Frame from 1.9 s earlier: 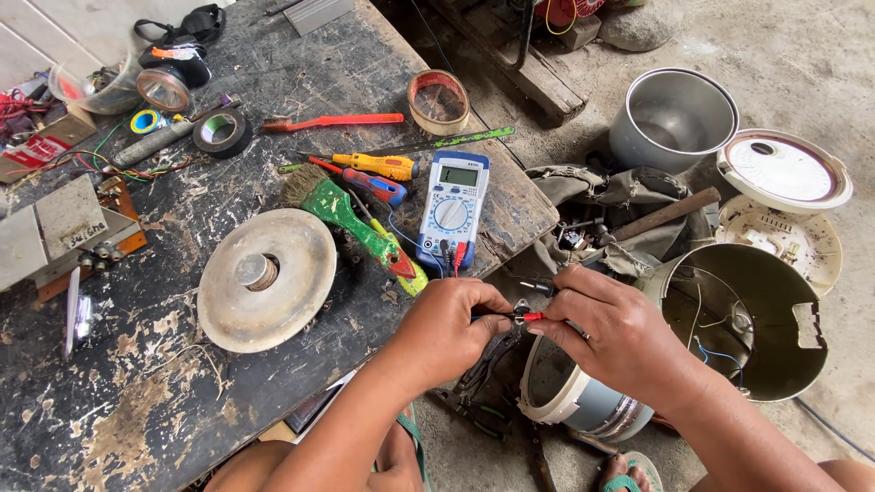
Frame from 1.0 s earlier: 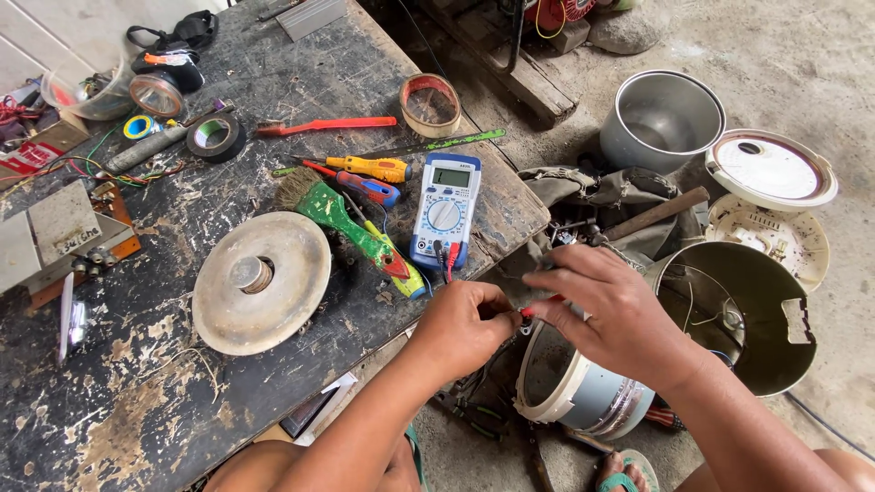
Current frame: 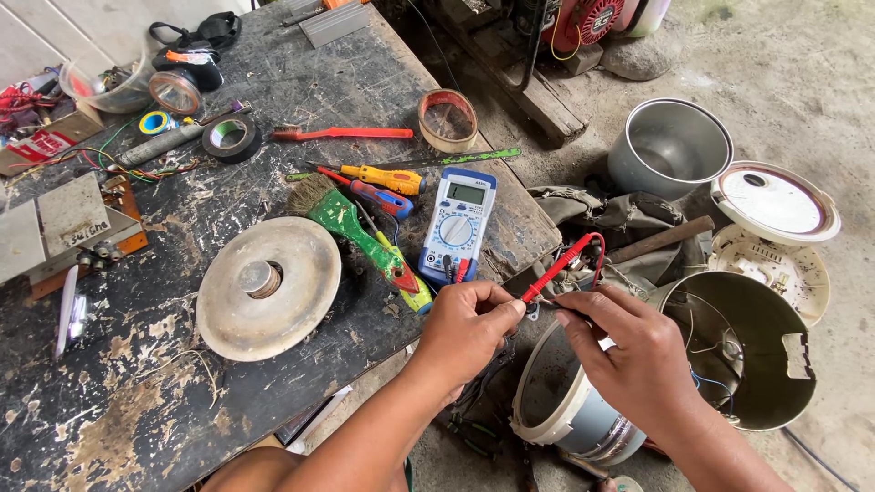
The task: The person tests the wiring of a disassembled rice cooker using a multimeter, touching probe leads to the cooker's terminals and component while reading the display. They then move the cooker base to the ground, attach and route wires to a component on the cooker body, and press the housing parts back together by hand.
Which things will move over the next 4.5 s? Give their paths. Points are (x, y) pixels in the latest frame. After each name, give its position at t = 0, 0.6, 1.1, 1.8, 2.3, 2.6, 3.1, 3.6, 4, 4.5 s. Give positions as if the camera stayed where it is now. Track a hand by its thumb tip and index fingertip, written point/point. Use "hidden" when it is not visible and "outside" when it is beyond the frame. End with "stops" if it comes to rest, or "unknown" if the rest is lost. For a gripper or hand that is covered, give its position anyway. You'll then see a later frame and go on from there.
black multimeter probe: (571, 312) (583, 315) (586, 317) stops
right hand: (562, 320)/(559, 300) (562, 321)/(564, 301) (563, 323)/(572, 306) (565, 325)/(575, 302) stops

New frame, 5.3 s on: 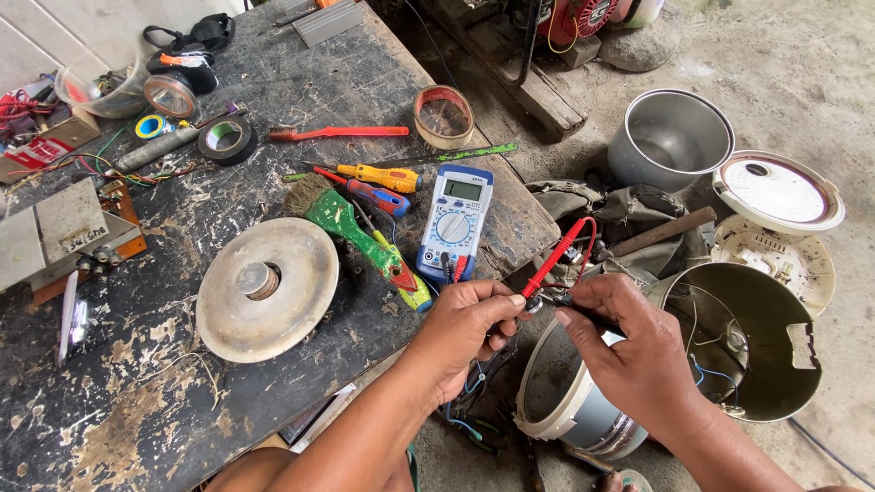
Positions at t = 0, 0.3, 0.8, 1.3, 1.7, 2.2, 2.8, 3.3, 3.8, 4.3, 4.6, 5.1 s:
small round thermostat with blue wires: (532, 305) (533, 305) (534, 308) (535, 314) (536, 314) (535, 314) (535, 314) (535, 312) (553, 326) (524, 257) (522, 256) (512, 267)
red multimeter probe: (552, 260) (552, 259) (555, 261) (558, 268) (558, 268) (557, 269) (556, 268) (559, 266) (595, 282) (592, 291) (590, 291) (581, 288)
black multimeter probe: (591, 314) (590, 312) (587, 312) (588, 321) (589, 321) (587, 321) (587, 320) (589, 319) (603, 310) (618, 301) stops
left hand: (522, 302)/(523, 315) (519, 300)/(524, 312) (524, 305)/(525, 317) (526, 311)/(525, 324) (526, 312)/(526, 325) (526, 312)/(528, 323) (526, 311)/(528, 322) (527, 307)/(528, 320) (546, 325)/(541, 330) (523, 290)/(524, 271) (521, 288)/(521, 269) (521, 281)/(517, 284)
right hand: (564, 317)/(579, 297) (565, 316)/(580, 297) (564, 316)/(579, 296) (563, 324)/(578, 313) (565, 324)/(578, 314) (564, 324)/(579, 313) (564, 324)/(578, 313) (564, 321)/(579, 310) (582, 291)/(575, 286) (586, 298)/(588, 287) (585, 298)/(586, 284) (586, 303)/(584, 280)

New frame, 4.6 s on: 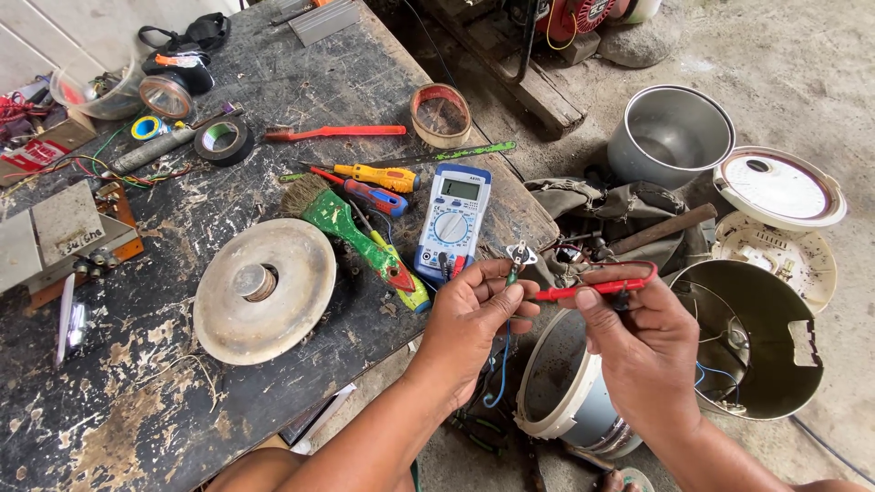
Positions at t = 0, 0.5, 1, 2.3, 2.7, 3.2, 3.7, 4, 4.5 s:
small round thermostat with blue wires: (520, 256) (509, 267) (511, 271) (518, 292) (519, 294) (521, 297) hidden hidden hidden
red multimeter probe: (588, 290) (579, 287) (577, 286) (535, 307) (534, 311) (536, 313) hidden hidden hidden
black multimeter probe: (618, 302) (616, 306) (615, 306) (566, 309) (568, 311) (572, 308) (485, 224) (469, 211) (471, 213)
left hand: (519, 288)/(518, 268) (519, 281)/(515, 284) (520, 282)/(532, 274) (526, 301)/(533, 300) (524, 305)/(531, 304) (525, 307)/(532, 306) (519, 343)/(517, 337) (518, 362)/(523, 349) (516, 358)/(525, 343)
right hand: (583, 297)/(583, 282) (584, 302)/(582, 279) (580, 300)/(577, 279) (550, 317)/(543, 283) (551, 314)/(540, 288) (555, 314)/(547, 284) (454, 235)/(476, 221) (435, 230)/(470, 220) (442, 229)/(475, 220)

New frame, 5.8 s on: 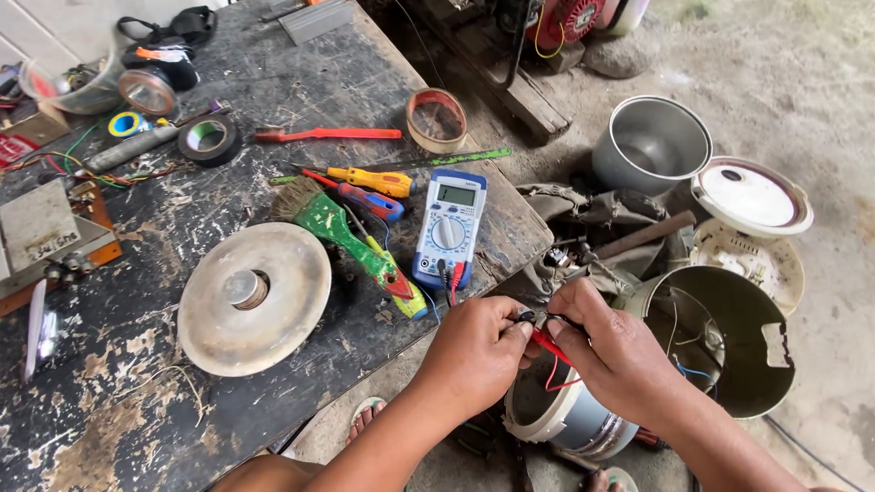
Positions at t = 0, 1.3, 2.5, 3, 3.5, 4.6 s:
small round thermostat with blue wires: (524, 317) (513, 311) (509, 308) (509, 308) (509, 308) (515, 287)
red multimeter probe: (550, 344) (524, 335) (525, 334) (525, 333) (525, 333) (558, 320)
black multimeter probe: (567, 324) (539, 318) (541, 317) (541, 317) (541, 318) (544, 329)
left hand: (529, 329)/(536, 329) (507, 320)/(497, 328) (510, 318)/(500, 328) (509, 319)/(500, 329) (510, 318)/(501, 328) (519, 295)/(530, 303)
right hand: (555, 327)/(560, 309) (540, 325)/(544, 307) (540, 326)/(543, 300) (541, 325)/(544, 303) (541, 325)/(542, 300) (533, 341)/(533, 336)

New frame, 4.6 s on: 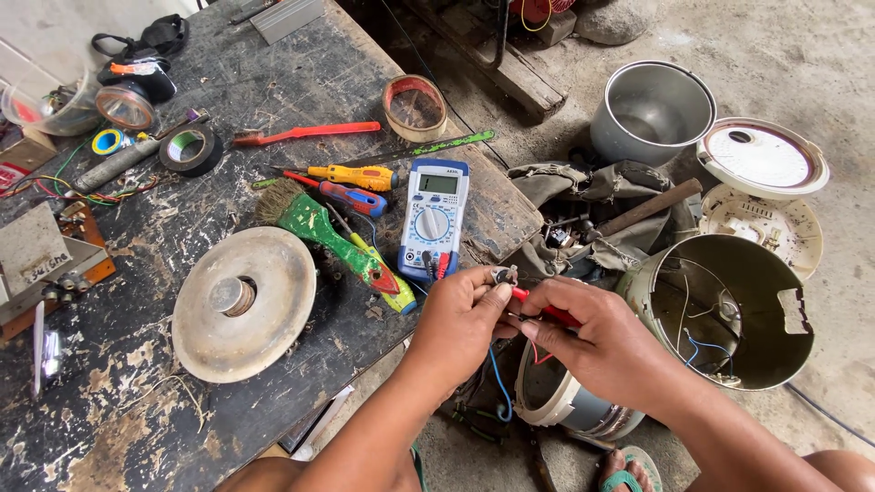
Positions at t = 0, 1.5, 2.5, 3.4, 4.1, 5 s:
small round thermostat with blue wires: (503, 276) (501, 279) (498, 284) (497, 285) (498, 282) (379, 264)
red multimeter probe: (547, 307) (539, 265) (521, 285) (519, 288) (553, 299) (432, 159)
black multimeter probe: (533, 318) (538, 304) (526, 312) (525, 314) (522, 297) hidden
left hand: (507, 284)/(520, 292) (505, 285)/(515, 300) (500, 291)/(500, 310) (499, 293)/(503, 312) (499, 295)/(508, 290) (381, 301)/(343, 273)
right hand: (522, 331)/(523, 326) (556, 289)/(546, 279) (539, 304)/(533, 285) (541, 306)/(534, 286) (534, 320)/(529, 297) (419, 185)/(388, 143)

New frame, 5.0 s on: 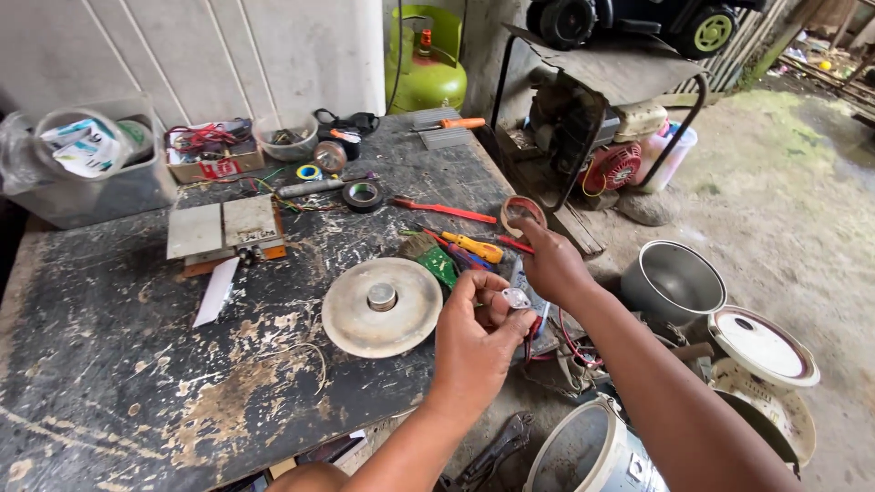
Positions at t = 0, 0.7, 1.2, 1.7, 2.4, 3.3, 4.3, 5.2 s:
small round thermostat with blue wires: (515, 298) (478, 267) (336, 245) (370, 270) (480, 276) hidden hidden hidden
blue-grey rice cooker body with white rim: (595, 456) (595, 456) (595, 456) (595, 456) (595, 456) (616, 416) (605, 427) (619, 421)
left hand: (533, 317)/(508, 293) (491, 271)/(461, 267) (364, 241)/(333, 237) (366, 249)/(338, 250) (677, 440)/(674, 424) (614, 418)/(603, 412) (612, 444)/(602, 436) (628, 407)/(614, 397)
right hand: (530, 257)/(515, 222) (522, 358)/(500, 351) (454, 323)/(455, 300) (607, 348)/(603, 327) outside (674, 449)/(670, 435) (673, 400)/(669, 404) (659, 416)/(664, 407)

